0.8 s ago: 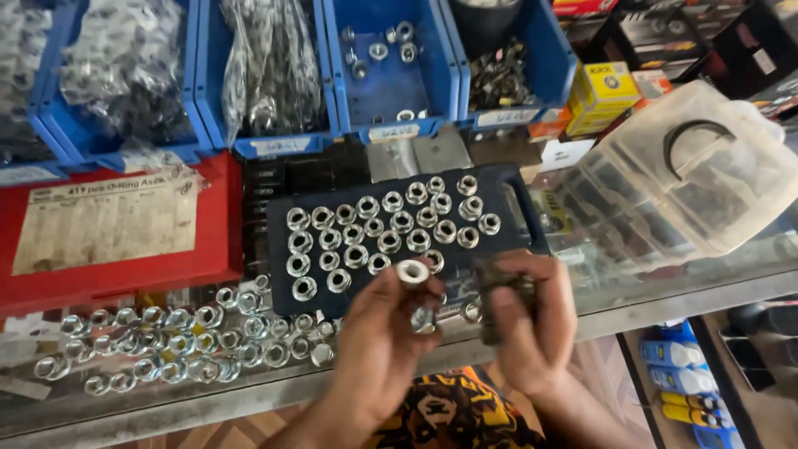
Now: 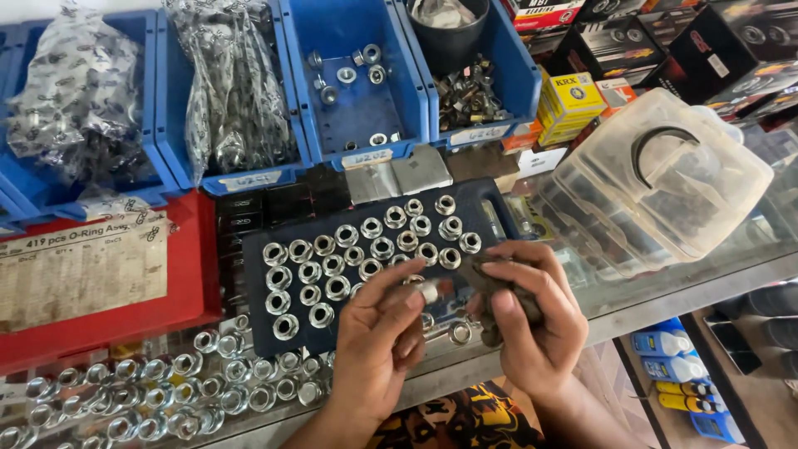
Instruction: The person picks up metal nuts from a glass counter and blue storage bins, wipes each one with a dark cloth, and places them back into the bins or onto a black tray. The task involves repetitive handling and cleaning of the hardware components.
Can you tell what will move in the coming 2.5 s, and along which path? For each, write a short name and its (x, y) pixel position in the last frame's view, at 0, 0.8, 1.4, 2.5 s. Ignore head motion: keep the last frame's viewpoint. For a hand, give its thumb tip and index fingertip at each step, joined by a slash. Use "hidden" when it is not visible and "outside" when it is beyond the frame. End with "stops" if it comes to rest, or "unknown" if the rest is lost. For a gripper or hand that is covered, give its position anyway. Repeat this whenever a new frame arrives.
silver flange nut: (426, 292) (420, 298) (415, 303) (428, 355)
dark cloth: (501, 297) (471, 321) (513, 312) (541, 314)
left hand: (417, 300)/(419, 277) (427, 306)/(423, 305) (411, 317)/(413, 295) (443, 370)/(439, 344)
right hand: (499, 292)/(488, 267) (445, 315)/(456, 293) (491, 318)/(502, 299) (556, 283)/(545, 293)

